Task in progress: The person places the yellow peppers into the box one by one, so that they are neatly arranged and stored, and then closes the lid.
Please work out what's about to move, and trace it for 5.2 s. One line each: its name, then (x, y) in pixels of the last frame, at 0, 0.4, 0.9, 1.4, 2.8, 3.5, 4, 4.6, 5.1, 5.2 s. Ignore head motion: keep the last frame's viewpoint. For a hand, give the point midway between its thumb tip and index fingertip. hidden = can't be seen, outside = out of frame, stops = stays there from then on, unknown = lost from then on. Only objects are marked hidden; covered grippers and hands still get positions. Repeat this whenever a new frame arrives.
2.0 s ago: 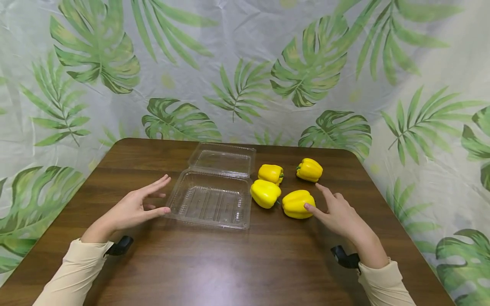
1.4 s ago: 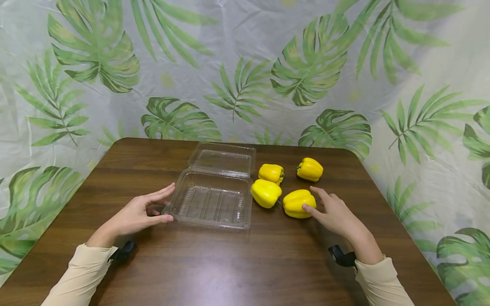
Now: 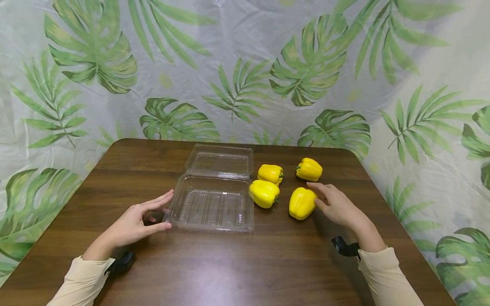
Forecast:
yellow bell pepper: (302, 203) (303, 203) (302, 203) (302, 202) (306, 198) (301, 185) (282, 174) (254, 173) (232, 178) (229, 179)
right hand: (312, 192) (311, 194) (305, 192) (303, 191) (308, 192) (305, 178) (283, 169) (255, 168) (233, 174) (229, 176)

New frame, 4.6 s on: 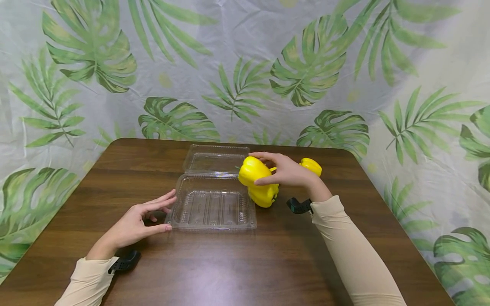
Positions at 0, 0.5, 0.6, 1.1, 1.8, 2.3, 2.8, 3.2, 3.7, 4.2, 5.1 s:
yellow bell pepper: (254, 173) (232, 178) (229, 179) (215, 185) (207, 191) stops
right hand: (255, 168) (233, 174) (229, 176) (217, 182) (208, 189) (204, 190) (201, 191) (202, 191) (205, 189) (216, 182) (251, 183)

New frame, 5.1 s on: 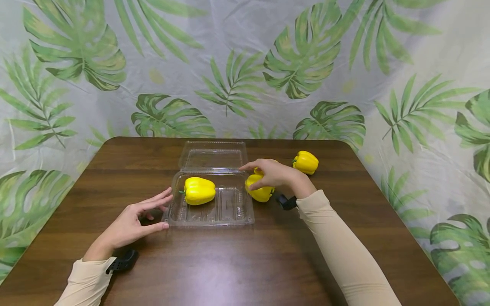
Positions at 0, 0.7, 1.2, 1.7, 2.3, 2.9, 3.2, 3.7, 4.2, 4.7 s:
yellow bell pepper: (260, 189) (264, 191) (276, 196) (281, 200) stops
right hand: (247, 179) (257, 186) (269, 189) (282, 189) (293, 194) (291, 195) (290, 195) (286, 197) stops

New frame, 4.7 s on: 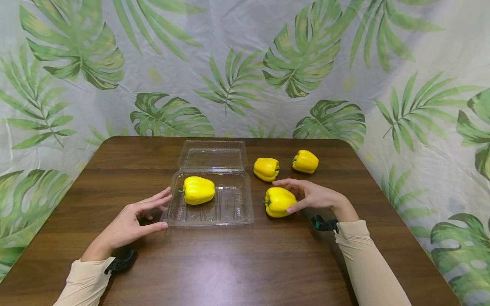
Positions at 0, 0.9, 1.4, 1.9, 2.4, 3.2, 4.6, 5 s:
yellow bell pepper: (280, 202) (279, 186) (267, 175) (252, 175) (242, 176) (235, 177) (227, 181) (228, 183)
right hand: (283, 196) (283, 182) (270, 173) (252, 172) (242, 172) (233, 174) (226, 178) (227, 179)

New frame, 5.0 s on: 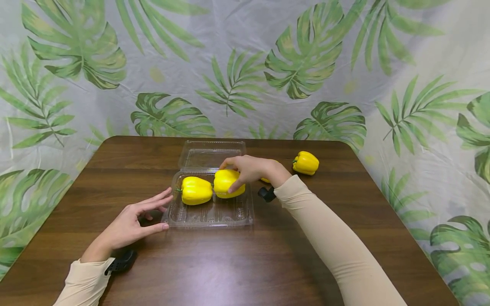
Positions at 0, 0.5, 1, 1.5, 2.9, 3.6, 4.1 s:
right hand: (228, 180) (227, 181) (228, 182) (229, 182) (245, 164) (259, 165) (261, 169)

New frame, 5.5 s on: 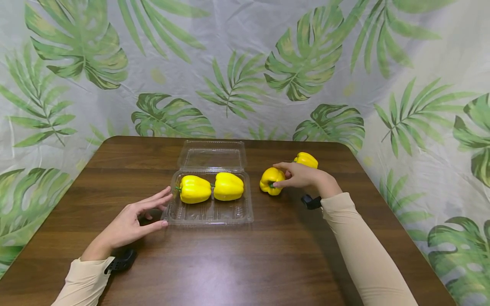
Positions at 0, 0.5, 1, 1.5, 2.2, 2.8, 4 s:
yellow bell pepper: (273, 181) (273, 182) (274, 182) (274, 182) (275, 183) (275, 181) (256, 169)
right hand: (277, 174) (283, 178) (288, 180) (281, 174) (275, 178) (274, 178) (256, 166)

